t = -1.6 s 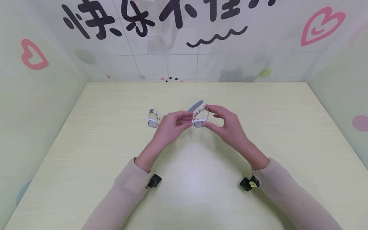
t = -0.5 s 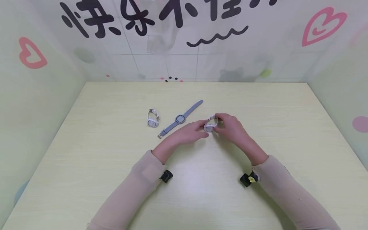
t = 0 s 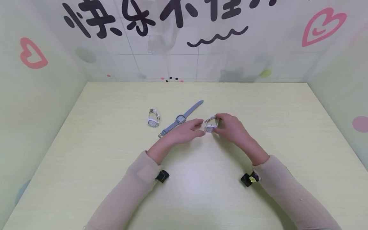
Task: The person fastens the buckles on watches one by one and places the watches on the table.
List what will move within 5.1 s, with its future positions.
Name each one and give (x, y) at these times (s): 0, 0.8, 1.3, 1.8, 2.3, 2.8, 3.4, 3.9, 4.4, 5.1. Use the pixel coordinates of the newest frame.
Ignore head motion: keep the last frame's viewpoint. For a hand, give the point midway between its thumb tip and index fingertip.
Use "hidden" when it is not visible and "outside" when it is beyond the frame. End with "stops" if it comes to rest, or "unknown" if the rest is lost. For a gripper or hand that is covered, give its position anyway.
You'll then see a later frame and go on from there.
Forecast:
blue wristwatch: (181, 119) (181, 119) (181, 119) (180, 119) (181, 119) (182, 119) (182, 116) (182, 115) (188, 118) (188, 121)
left hand: (199, 125) (179, 118) (175, 121) (175, 122) (175, 122) (176, 123) (177, 124) (179, 122) (174, 110) (167, 102)
right hand: (210, 122) (203, 115) (195, 110) (194, 104) (184, 106) (181, 107) (184, 100) (184, 100) (191, 99) (191, 104)

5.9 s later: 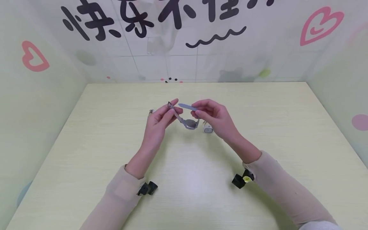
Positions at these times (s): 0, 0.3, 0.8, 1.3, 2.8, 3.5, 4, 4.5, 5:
blue wristwatch: (190, 123) (190, 124) (191, 127) (188, 128) (183, 127) (182, 127) (183, 125) (179, 126) (183, 127)
left hand: (172, 108) (175, 108) (179, 114) (177, 114) (184, 123) (184, 124) (181, 121) (181, 122) (184, 122)
right hand: (189, 109) (188, 112) (187, 114) (185, 116) (187, 117) (187, 119) (189, 119) (185, 121) (189, 117)

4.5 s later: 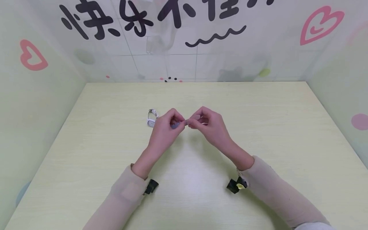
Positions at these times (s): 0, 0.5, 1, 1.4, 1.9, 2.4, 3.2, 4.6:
blue wristwatch: (179, 125) (183, 126) (183, 129) (182, 130) (181, 131) (185, 128) (185, 130) (185, 132)
right hand: (185, 121) (189, 117) (189, 117) (188, 122) (186, 125) (185, 124) (181, 129) (184, 126)

